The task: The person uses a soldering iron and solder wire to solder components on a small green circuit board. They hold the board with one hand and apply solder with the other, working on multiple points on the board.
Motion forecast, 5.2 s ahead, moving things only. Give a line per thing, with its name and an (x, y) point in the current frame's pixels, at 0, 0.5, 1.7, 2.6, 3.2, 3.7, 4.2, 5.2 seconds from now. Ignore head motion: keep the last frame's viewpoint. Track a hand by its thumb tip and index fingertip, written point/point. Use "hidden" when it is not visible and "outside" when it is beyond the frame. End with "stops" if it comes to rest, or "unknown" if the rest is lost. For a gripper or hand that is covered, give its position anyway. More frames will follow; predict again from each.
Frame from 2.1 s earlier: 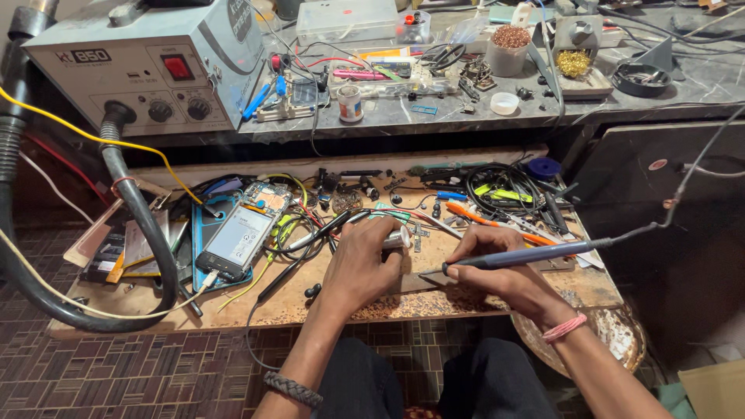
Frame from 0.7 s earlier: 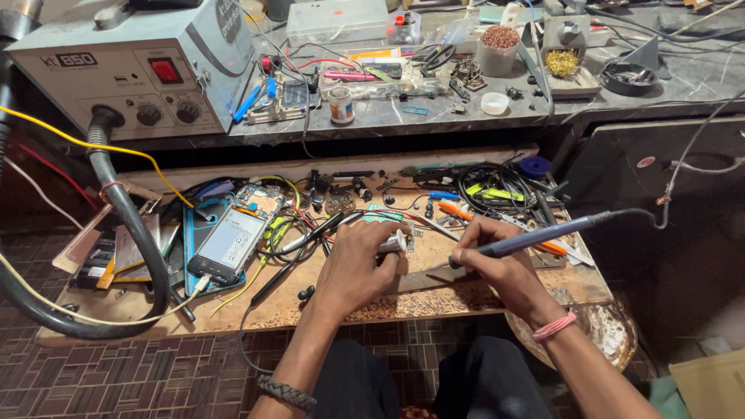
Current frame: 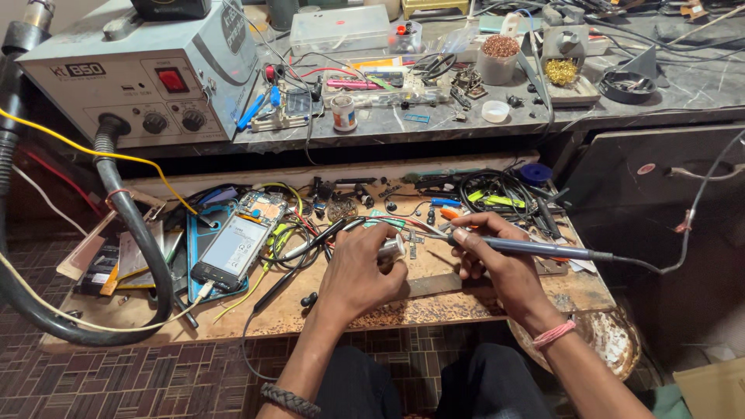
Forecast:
blue soldering iron: (524, 247) (524, 248) (518, 252) (513, 251) (509, 250) stops
left hand: (395, 264)/(392, 244) (390, 252)/(387, 246) (398, 261)/(391, 252) stops
right hand: (460, 235)/(454, 230) (458, 234)/(451, 230) (447, 249)/(442, 244) (446, 252)/(442, 245) (441, 253)/(445, 251) stops

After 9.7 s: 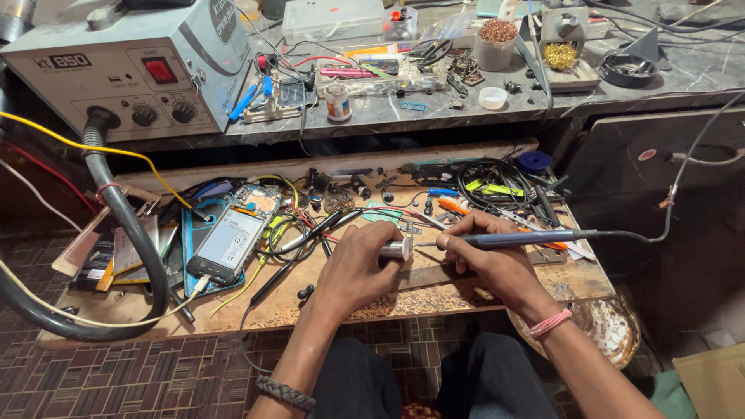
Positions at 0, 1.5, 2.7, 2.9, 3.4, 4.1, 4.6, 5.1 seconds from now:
white solder wire spool: (399, 249) (399, 249) (399, 247) (399, 247) (400, 248) (387, 234) stops
left hand: (399, 259)/(394, 247) (404, 257)/(391, 251) (406, 257)/(389, 254) (407, 256)/(389, 251) (405, 257)/(389, 249) (389, 239)/(383, 228) (401, 239)/(383, 242) (410, 233)/(394, 240)
right hand: (442, 241)/(447, 243) (439, 243)/(444, 245) (439, 241)/(444, 243) (439, 242)/(444, 244) (439, 242)/(443, 244) (448, 242)/(455, 249) (449, 251)/(458, 256) (450, 255)/(461, 263)

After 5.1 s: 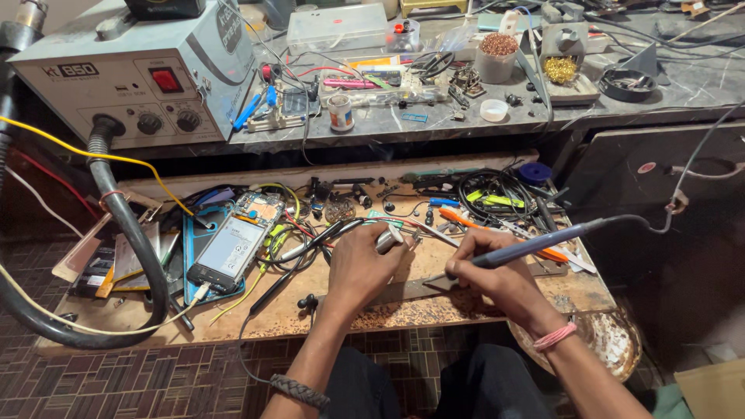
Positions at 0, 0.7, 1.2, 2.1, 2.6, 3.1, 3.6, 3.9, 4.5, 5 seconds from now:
blue soldering iron: (517, 250) (525, 247) (523, 248) (535, 248) (534, 252) (531, 251) stops
white solder wire spool: (389, 239) (392, 240) (390, 234) (386, 233) (388, 237) (381, 237) (375, 226) (392, 240) (394, 243) (373, 231)
small green circuit board: (411, 245) (411, 245) (411, 245) (411, 245) (411, 245) (411, 245) (408, 241) (412, 246) (414, 247) (395, 229)
left hand: (412, 241)/(395, 248) (416, 244)/(400, 247) (407, 239)/(393, 247) (407, 241)/(401, 248) (401, 243)/(394, 249) (396, 240)/(381, 240) (387, 240)/(378, 222) (401, 245)/(399, 232) (410, 248)/(401, 250) (385, 236)/(382, 236)
right hand: (451, 263)/(462, 271) (457, 257)/(465, 265) (457, 256)/(464, 263) (469, 255)/(475, 262) (464, 253)/(472, 260) (461, 254)/(467, 260) stops

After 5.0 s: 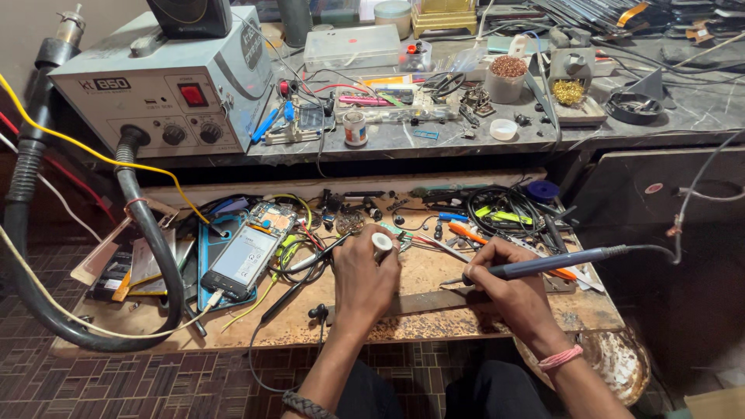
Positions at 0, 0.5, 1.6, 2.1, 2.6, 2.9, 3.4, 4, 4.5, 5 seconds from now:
blue soldering iron: (536, 265) (535, 265) (525, 269) (527, 267) (527, 267) (527, 266) (523, 267) (518, 261) stops
white solder wire spool: (382, 243) (393, 249) (395, 260) (390, 250) (392, 258) stops
small green circuit board: (405, 242) (414, 251) (418, 257) (411, 257) (416, 252) (419, 256) stops
left hand: (393, 248)/(390, 249) (411, 249)/(405, 248) (407, 264)/(408, 253) (399, 260)/(396, 252) (405, 261)/(407, 254) (409, 268)/(415, 254) (414, 263)/(413, 257) stops
right hand: (467, 268)/(474, 275) (467, 268)/(473, 275) (460, 269)/(463, 277) (466, 257)/(464, 265) (465, 256)/(464, 266) (466, 253)/(464, 264) (455, 265)/(454, 259) (455, 264)/(453, 252) (452, 269)/(450, 259) (454, 269)/(449, 257)

